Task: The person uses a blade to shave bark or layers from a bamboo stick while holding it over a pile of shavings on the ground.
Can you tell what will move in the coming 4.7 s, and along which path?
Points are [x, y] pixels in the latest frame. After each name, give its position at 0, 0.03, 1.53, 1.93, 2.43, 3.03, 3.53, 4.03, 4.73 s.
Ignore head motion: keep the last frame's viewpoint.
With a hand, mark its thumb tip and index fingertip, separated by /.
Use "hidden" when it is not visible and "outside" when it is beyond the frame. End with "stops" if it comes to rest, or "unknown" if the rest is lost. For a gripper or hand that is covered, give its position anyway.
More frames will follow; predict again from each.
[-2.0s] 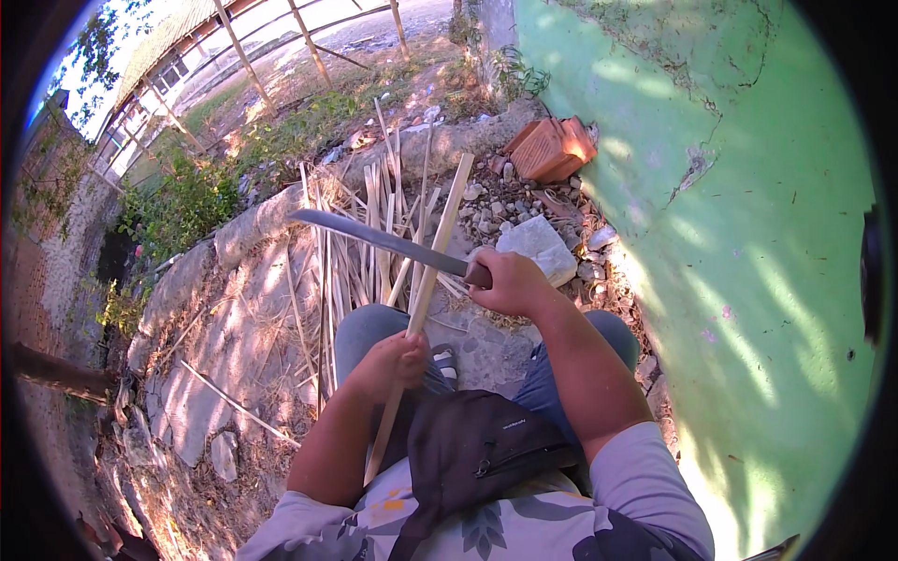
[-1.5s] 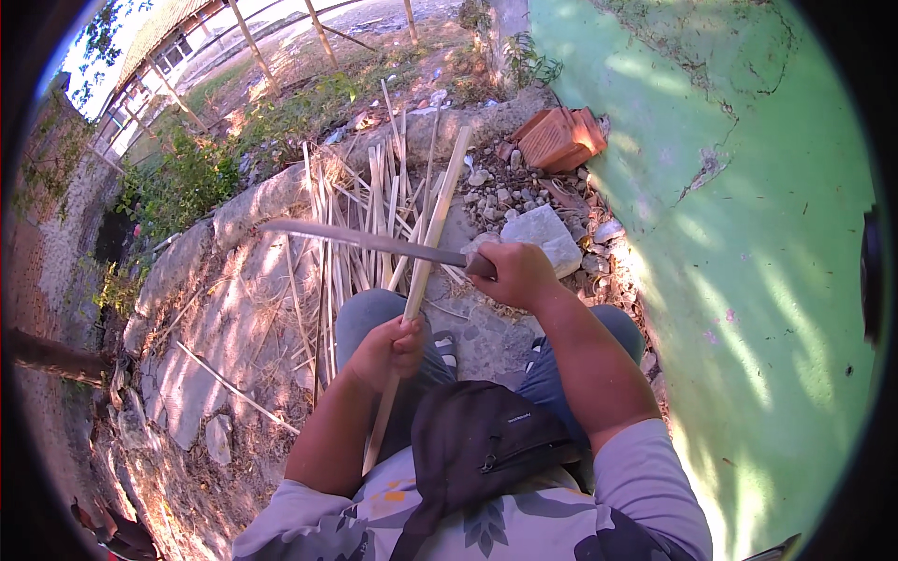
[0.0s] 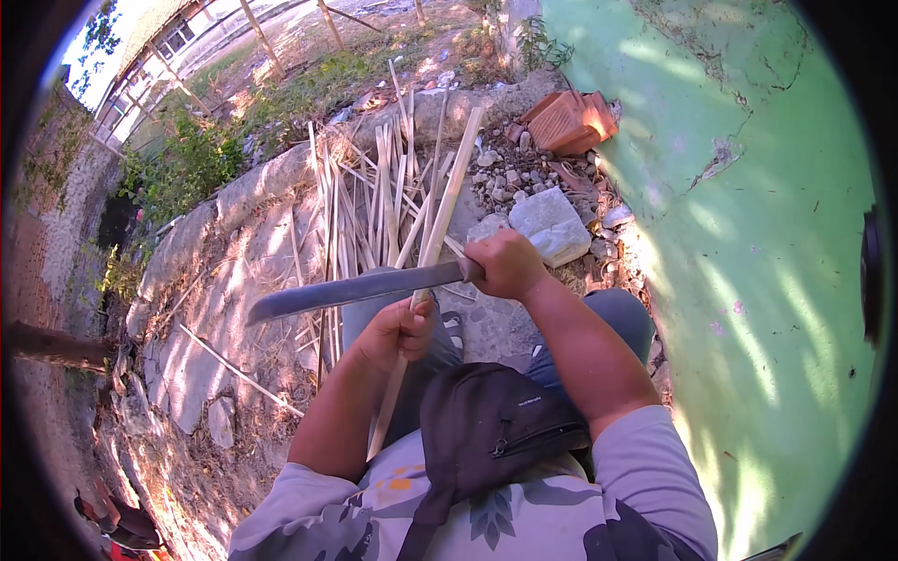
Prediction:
machete with long steel blade: [386, 283] [389, 280] [382, 259] [382, 263] [379, 274] [374, 266] [371, 267] [399, 226] [389, 256]
long pale bamboo stick: [422, 280] [424, 283] [432, 289] [445, 300] [450, 297] [450, 296] [450, 295] [434, 284] [431, 282]
left hand: [417, 320]/[414, 310] [419, 320]/[415, 310] [437, 316]/[429, 313] [470, 317]/[468, 313] [460, 300]/[458, 314] [455, 305]/[456, 313] [459, 309]/[459, 311] [423, 295]/[433, 313] [417, 291]/[428, 310]
right hand: [476, 270]/[480, 260] [478, 267]/[483, 258] [469, 267]/[477, 253] [454, 304]/[458, 249] [454, 315]/[442, 232] [448, 316]/[433, 234] [449, 315]/[417, 250] [485, 274]/[476, 214] [478, 278]/[485, 263]

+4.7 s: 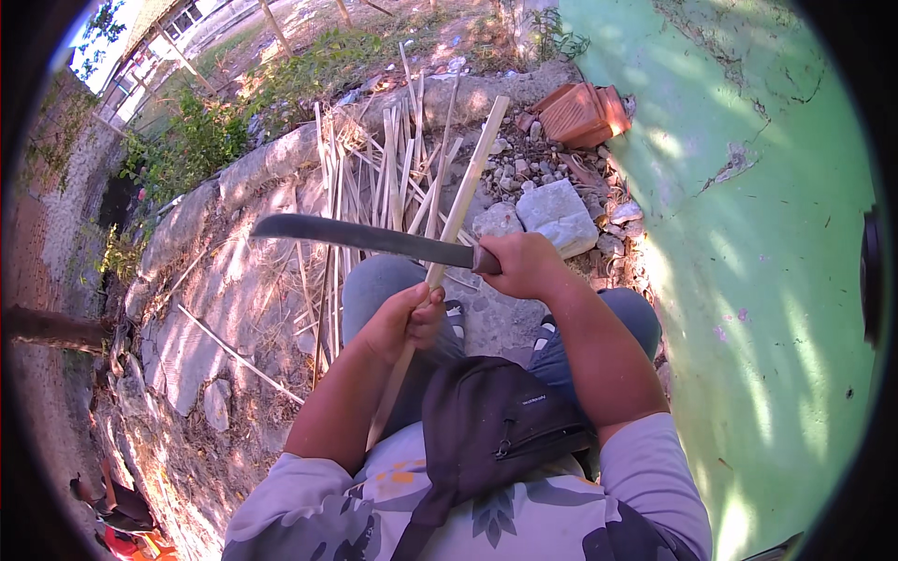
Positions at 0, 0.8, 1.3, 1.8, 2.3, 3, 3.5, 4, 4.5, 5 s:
machete with long steel blade: [393, 243] [407, 232] [401, 220] [415, 190] [417, 189] [393, 251] [389, 258] [389, 270] [393, 263] [393, 279]
left hand: [421, 281]/[431, 300] [420, 284]/[429, 299] [423, 308]/[419, 303] [429, 319]/[421, 306] [433, 319]/[423, 308] [434, 320]/[424, 307] [430, 317]/[424, 304] [425, 318]/[422, 303] [427, 319]/[421, 305] [433, 322]/[425, 308]
right hand: [484, 269]/[492, 254] [491, 258]/[501, 240] [485, 265]/[488, 253] [491, 249]/[499, 241] [492, 249]/[496, 241] [484, 270]/[484, 260] [482, 271]/[482, 263] [479, 274]/[483, 261] [484, 267]/[486, 261] [483, 276]/[482, 263]

